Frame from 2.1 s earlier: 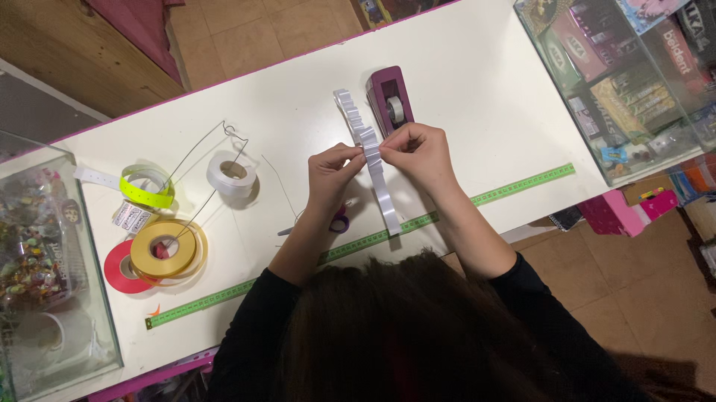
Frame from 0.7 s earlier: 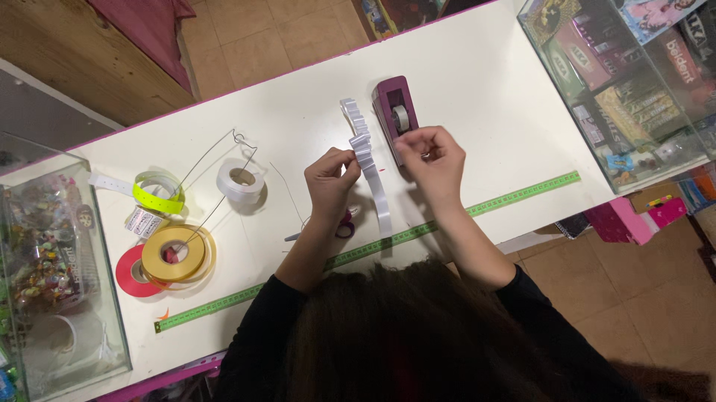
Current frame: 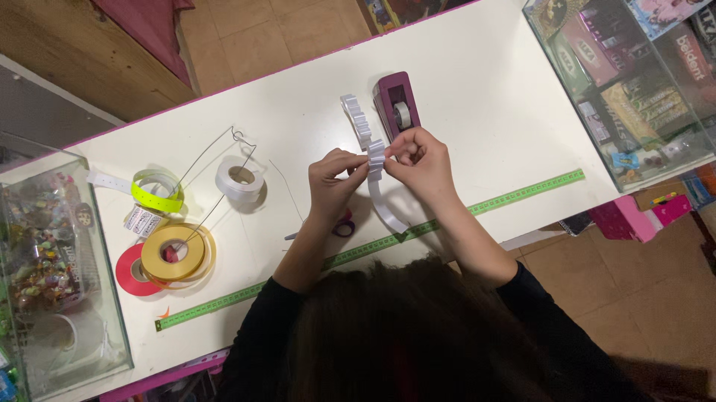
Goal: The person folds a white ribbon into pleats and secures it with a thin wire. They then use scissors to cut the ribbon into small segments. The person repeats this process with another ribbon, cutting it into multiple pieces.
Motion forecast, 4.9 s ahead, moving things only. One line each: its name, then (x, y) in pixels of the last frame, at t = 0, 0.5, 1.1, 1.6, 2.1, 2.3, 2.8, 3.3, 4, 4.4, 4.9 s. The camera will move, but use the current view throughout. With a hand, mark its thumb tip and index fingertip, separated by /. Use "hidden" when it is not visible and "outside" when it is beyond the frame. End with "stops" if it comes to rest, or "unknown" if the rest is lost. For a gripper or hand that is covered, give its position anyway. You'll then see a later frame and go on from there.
white pleated ribbon with long tail: (375, 174) (375, 174) (376, 173) (381, 170) (378, 182) (380, 182) (384, 186) (381, 184) (401, 164) (401, 166) (403, 170)
left hand: (370, 162)/(371, 158) (370, 165)/(365, 146) (366, 160)/(371, 155) (367, 163)/(374, 154) (373, 174)/(371, 167) (375, 173)/(373, 166) (378, 172)/(377, 167) (378, 169)/(375, 163) (396, 150)/(393, 149) stops
right hand: (382, 161)/(393, 148) (383, 164)/(391, 149) (386, 162)/(397, 149) (390, 160)/(401, 148) (384, 169)/(393, 156) (386, 167)/(395, 154) (392, 169)/(401, 156) (391, 159)/(403, 146) (414, 142)/(413, 149) (421, 143)/(420, 150) (422, 167)/(424, 179)

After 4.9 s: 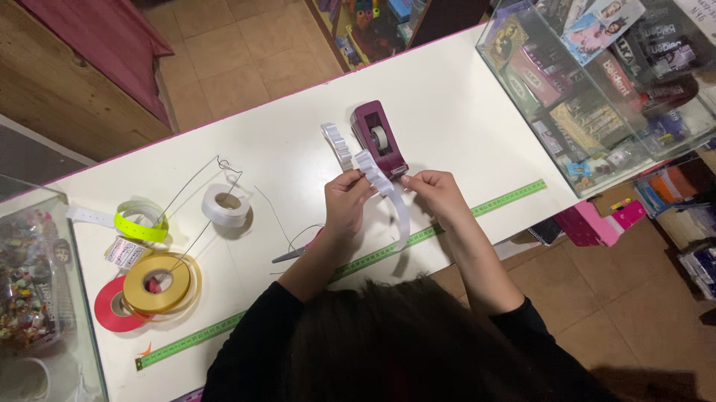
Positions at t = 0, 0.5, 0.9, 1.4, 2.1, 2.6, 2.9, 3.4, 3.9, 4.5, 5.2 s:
white pleated ribbon with long tail: (385, 186) (386, 192) (389, 195) (383, 205) (381, 201) (379, 207) (378, 201) (376, 158) (348, 174) stops
left hand: (376, 173)/(371, 171) (383, 182)/(377, 178) (383, 186)/(379, 179) (373, 197)/(369, 186) (378, 195)/(374, 190) (378, 199)/(376, 194) (374, 190)/(377, 186) (377, 184)/(371, 170) (370, 182)/(358, 180) (371, 182)/(358, 178) (362, 186)/(361, 193)
right hand: (402, 181)/(405, 193) (399, 177)/(401, 189) (400, 183)/(403, 191) (389, 191)/(395, 200) (391, 189)/(391, 182) (388, 199)/(387, 192) (388, 193)/(386, 189) (398, 155)/(409, 165) (369, 175)/(385, 186) (370, 175)/(382, 184) (365, 177)/(373, 184)

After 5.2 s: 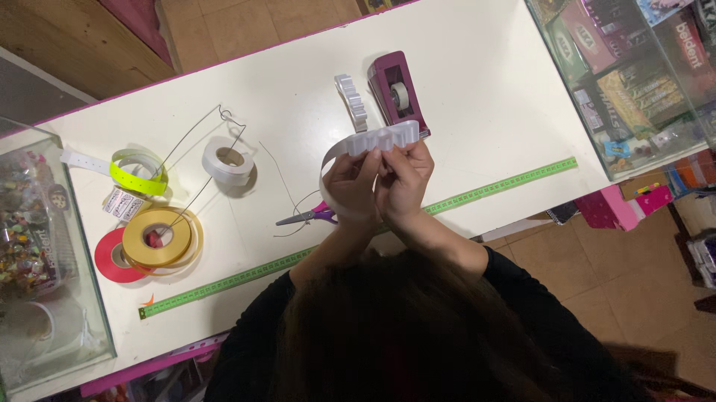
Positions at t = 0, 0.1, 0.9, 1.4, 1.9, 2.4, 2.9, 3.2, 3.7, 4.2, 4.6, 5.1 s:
white pleated ribbon with long tail: (362, 142) (360, 139) (347, 139) (352, 153) (370, 124) (360, 131) (291, 144) (293, 148) (299, 150) (294, 140) (311, 160) (305, 158)
left hand: (376, 151)/(374, 159) (373, 145)/(370, 154) (356, 148)/(351, 148) (361, 160)/(356, 155) (339, 144)/(343, 131) (359, 158)/(357, 151) (307, 168)/(298, 145) (308, 174)/(302, 158) (312, 175)/(306, 159) (312, 159)/(305, 151) (332, 165)/(333, 168) (332, 167)/(331, 168)
right hand: (380, 142)/(389, 151) (378, 143)/(388, 153) (380, 149)/(375, 134) (372, 159)/(369, 153) (373, 144)/(371, 146) (356, 154)/(365, 159) (366, 142)/(362, 123) (358, 151)/(351, 121) (354, 160)/(351, 123) (357, 149)/(362, 128) (367, 135)/(358, 125) (350, 160)/(355, 156)

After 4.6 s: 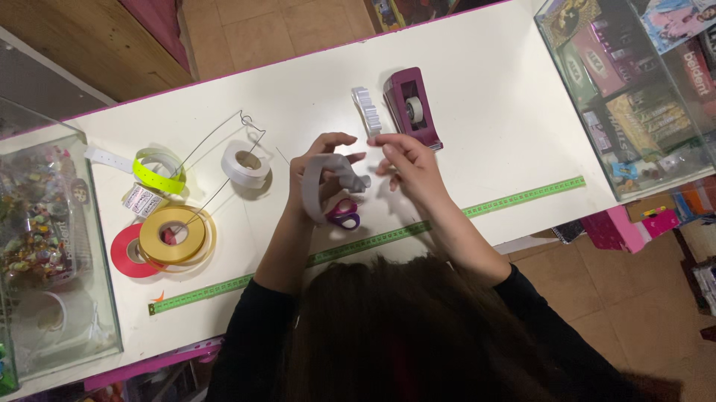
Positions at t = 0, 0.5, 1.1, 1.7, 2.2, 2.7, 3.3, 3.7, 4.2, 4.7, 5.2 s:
white pleated ribbon with long tail: (331, 168) (325, 165) (319, 148) (326, 137) (336, 137) (343, 151) (364, 165) (371, 170) (369, 169) (347, 156) (342, 150)
left hand: (351, 173)/(351, 176) (351, 175)/(350, 176) (334, 163)/(325, 162) (345, 158)/(340, 157) (363, 158)/(351, 136) (361, 160)/(355, 155) (361, 159)/(360, 155) (366, 163)/(364, 158) (364, 161)/(363, 155) (354, 158)/(352, 145) (356, 154)/(356, 148)
right hand: (385, 146)/(376, 136) (366, 169)/(372, 166) (364, 156)/(380, 135) (388, 147)/(422, 126) (378, 149)/(411, 123) (373, 152)/(408, 124) (371, 154)/(409, 118) (371, 155)/(403, 111) (370, 155)/(400, 109) (373, 145)/(405, 125) (375, 143)/(415, 129)

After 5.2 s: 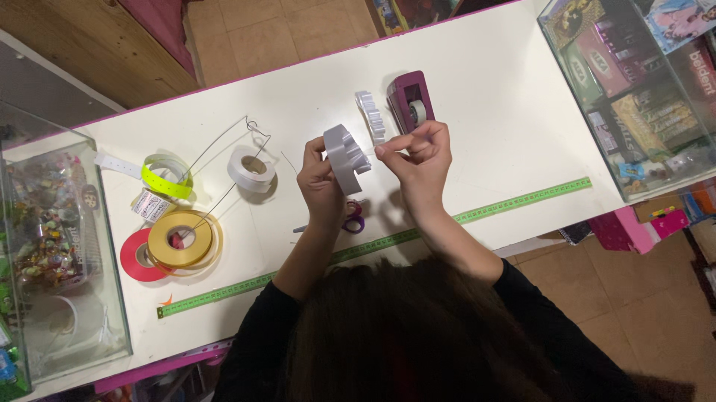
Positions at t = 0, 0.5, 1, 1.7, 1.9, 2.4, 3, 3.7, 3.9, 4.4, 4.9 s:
white pleated ribbon with long tail: (343, 154) (346, 154) (339, 146) (340, 147) (339, 146) (335, 145) (361, 155) (356, 160) (368, 152) (377, 132) (373, 137)
left hand: (357, 157)/(357, 152) (361, 161)/(359, 159) (355, 157)/(349, 150) (362, 158)/(357, 166) (358, 160)/(355, 168) (339, 153)/(339, 150) (352, 158)/(353, 154) (362, 163)/(360, 161) (362, 165)/(360, 158) (340, 150)/(348, 138) (361, 162)/(363, 156)
right hand: (376, 147)/(415, 132) (375, 143)/(412, 131) (373, 150)/(413, 141) (374, 144)/(409, 137) (369, 146)/(393, 136) (363, 149)/(380, 138) (366, 156)/(379, 142) (367, 165)/(375, 147) (364, 166)/(373, 145) (378, 155)/(391, 144) (371, 157)/(388, 145)

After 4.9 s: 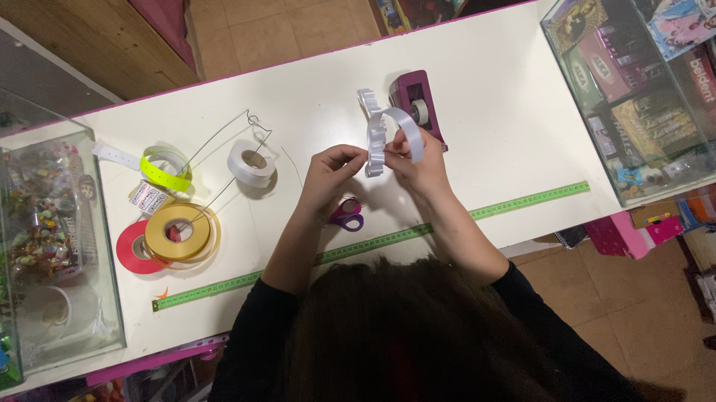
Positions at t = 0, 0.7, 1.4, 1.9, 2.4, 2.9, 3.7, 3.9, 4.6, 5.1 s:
white pleated ribbon with long tail: (378, 134) (373, 150) (370, 139) (372, 139) (344, 180) (344, 150) (339, 148) (316, 136) (298, 124) (275, 122)
pink and purple scissors: (338, 218) (338, 218) (338, 218) (338, 218) (338, 218) (338, 218) (338, 218) (338, 218) (361, 206) (363, 183)
short thin wire: (298, 175) (298, 175) (298, 175) (298, 175) (298, 175) hidden hidden hidden (330, 206) (350, 171)
left hand: (366, 158)/(368, 152) (363, 164)/(359, 160) (356, 158)/(358, 155) (352, 161)/(350, 146) (347, 173)/(350, 154) (334, 163)/(322, 132) (350, 168)/(345, 156) (328, 157)/(320, 136) (318, 152)/(296, 112) (317, 142)/(274, 116)
right hand: (375, 154)/(393, 143) (374, 163)/(386, 151) (367, 157)/(379, 143) (375, 156)/(383, 152) (363, 186)/(358, 164) (341, 142)/(352, 143) (336, 121)/(340, 133) (345, 159)/(344, 166) (372, 220)/(359, 202) (351, 198)/(350, 185)

